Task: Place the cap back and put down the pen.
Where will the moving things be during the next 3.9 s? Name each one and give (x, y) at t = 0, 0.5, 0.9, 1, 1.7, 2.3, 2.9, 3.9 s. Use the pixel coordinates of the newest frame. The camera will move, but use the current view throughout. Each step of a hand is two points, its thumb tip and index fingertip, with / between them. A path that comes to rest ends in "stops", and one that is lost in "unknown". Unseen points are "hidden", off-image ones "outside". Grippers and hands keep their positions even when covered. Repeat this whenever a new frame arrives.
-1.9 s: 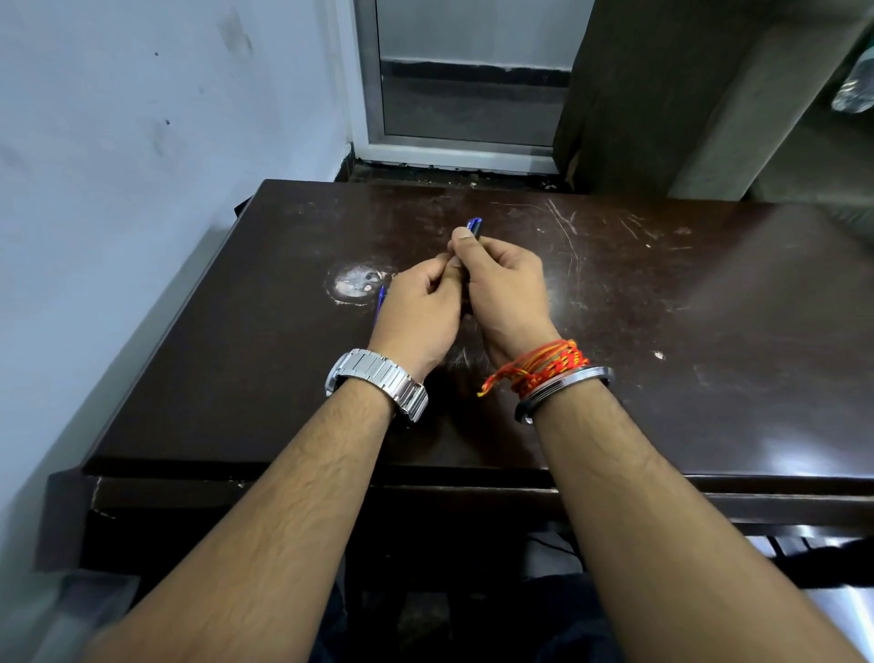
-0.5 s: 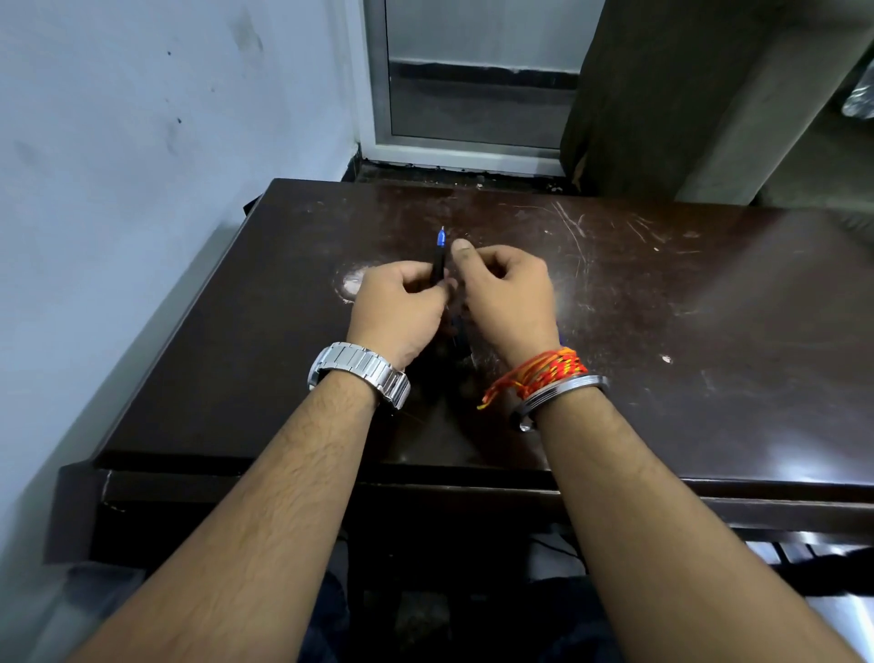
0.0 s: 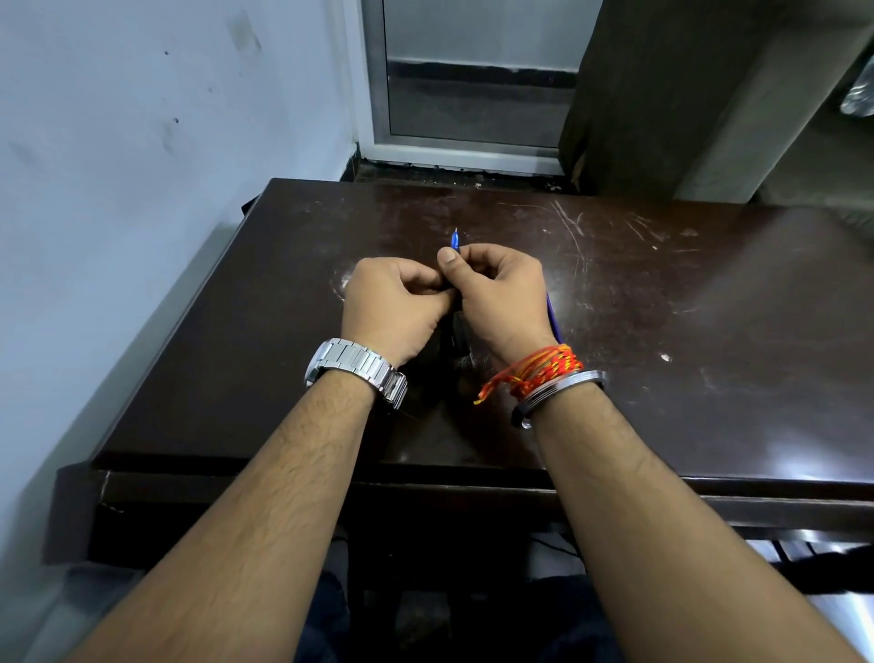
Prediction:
left hand: (456, 295)/(455, 290) (441, 288)/(449, 294) (451, 283)/(455, 285) stops
right hand: (442, 251)/(439, 268) (427, 247)/(452, 254) (438, 248)/(449, 247) stops

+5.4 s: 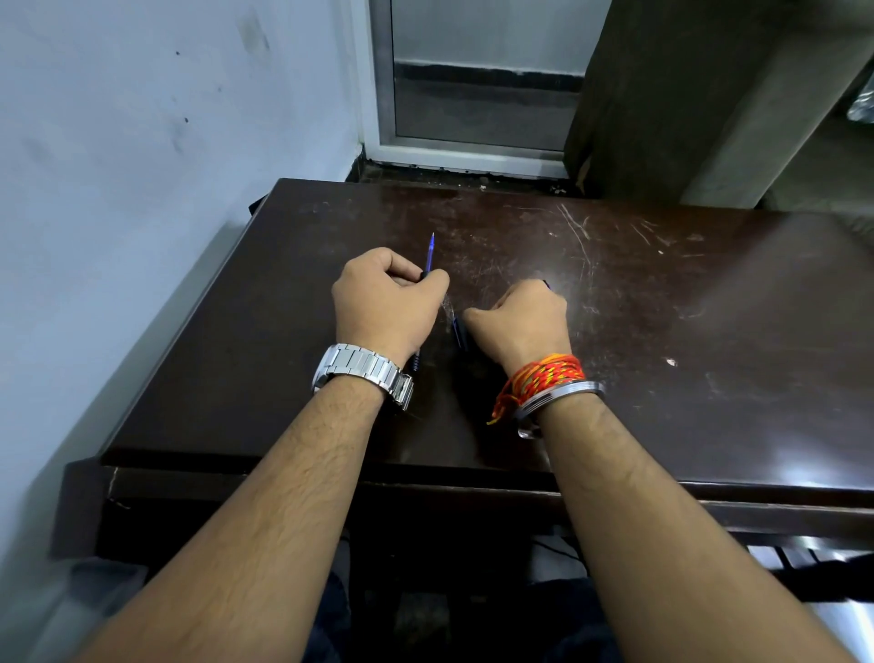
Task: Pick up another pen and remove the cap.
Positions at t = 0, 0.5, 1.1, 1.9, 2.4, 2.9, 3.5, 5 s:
black pen barrel: (419, 332) (436, 332) hidden hidden hidden hidden (451, 326) (444, 315)
blue pen refill: (429, 260) (450, 259) (506, 259) (401, 305) (407, 308) hidden hidden hidden
blue pen refill: hidden hidden hidden hidden hidden (552, 303) (544, 240) (453, 257)
left hand: (435, 275)/(426, 282) (452, 282)/(445, 284) (434, 276)/(434, 305) (393, 331)/(385, 333) (404, 332)/(383, 331) (419, 286)/(417, 289) (473, 307)/(480, 278) (460, 279)/(451, 257)
right hand: (475, 307)/(491, 321) (467, 260)/(463, 289) (520, 223)/(508, 240) (470, 264)/(473, 264) (475, 271)/(475, 276) (549, 317)/(563, 312) (543, 253)/(536, 241) (477, 315)/(471, 315)

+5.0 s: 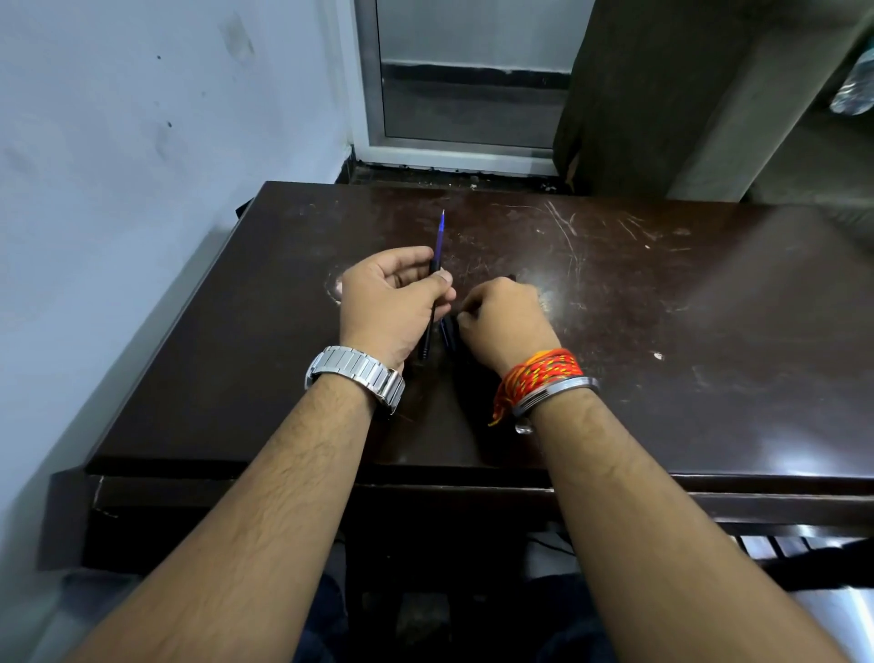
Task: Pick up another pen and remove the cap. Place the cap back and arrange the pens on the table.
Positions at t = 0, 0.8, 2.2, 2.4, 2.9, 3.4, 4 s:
black pen barrel: (430, 314) (459, 315) (445, 304) (447, 304) (447, 309) stops
black pen grip with blue cone tip: hidden (501, 210) (467, 234) (471, 230) (462, 235) stops
blue pen refill: (437, 256) (477, 269) hidden hidden hidden hidden hidden
left hand: (446, 278)/(436, 256) (470, 310)/(477, 283) (457, 290)/(457, 258) (462, 287)/(457, 256) (449, 285)/(452, 257) (463, 291)/(456, 259) (459, 291)/(450, 258)
right hand: (464, 313)/(459, 314) (493, 227)/(497, 213) (448, 260)/(446, 257) (456, 249)/(457, 234) (443, 250)/(452, 240) (451, 252)/(460, 238) (446, 258)/(455, 237)

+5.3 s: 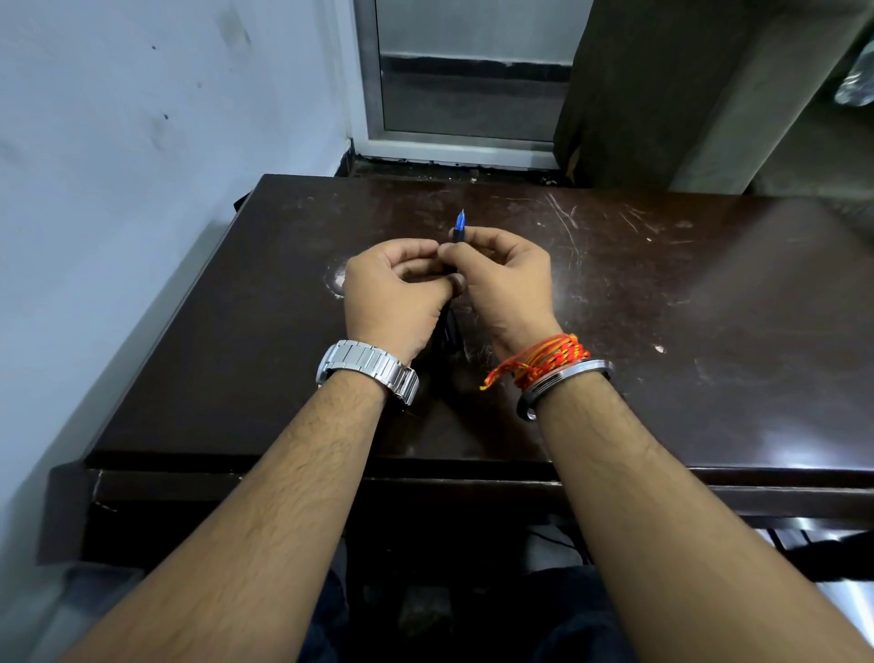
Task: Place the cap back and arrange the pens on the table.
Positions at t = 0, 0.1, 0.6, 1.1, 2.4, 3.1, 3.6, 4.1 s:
black pen cap with blue clip: (452, 331) (452, 331) (452, 331) (452, 331) (470, 264) (486, 232) (461, 249) (455, 251)
black pen grip with blue cone tip: (459, 230) (458, 230) (457, 228) (457, 231) (438, 243) (471, 265) hidden hidden
left hand: (459, 287)/(443, 251) (459, 286)/(440, 254) (461, 269)/(459, 260) (462, 273)/(463, 282) (449, 277)/(445, 279) (471, 298)/(466, 304) (468, 286)/(465, 290) (458, 288)/(460, 294)
right hand: (443, 254)/(446, 242) (439, 251)/(448, 243) (439, 253)/(444, 246) (438, 254)/(443, 248) (464, 260)/(465, 254) (486, 229)/(499, 215) (460, 257)/(453, 220) (453, 261)/(452, 223)

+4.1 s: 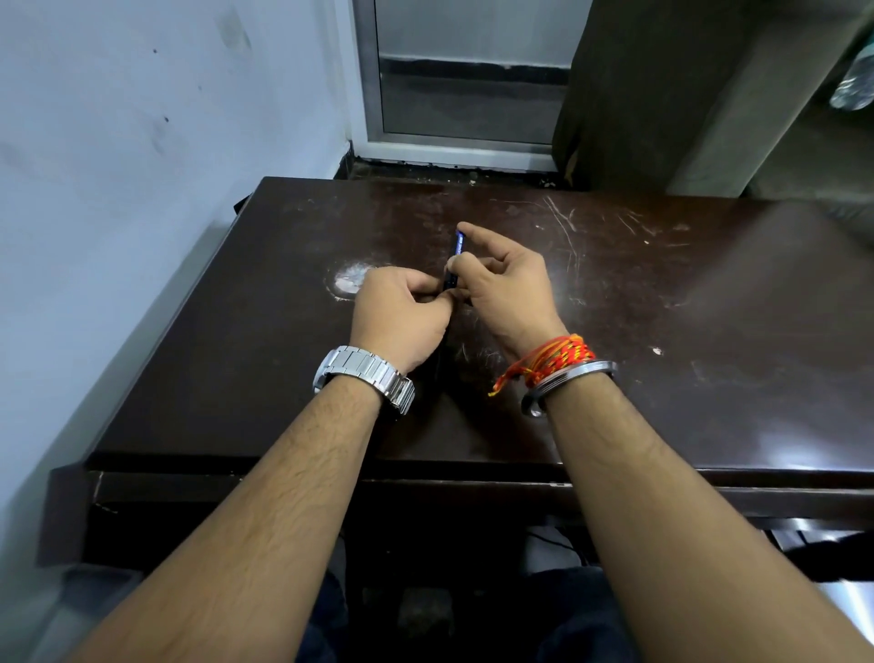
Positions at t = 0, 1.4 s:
black pen barrel: (445, 317) (526, 328)
black pen cap with blue clip: (455, 254) (525, 292)
left hand: (457, 290)/(459, 296) (444, 286)/(442, 302)
right hand: (453, 264)/(451, 226) (522, 320)/(539, 321)

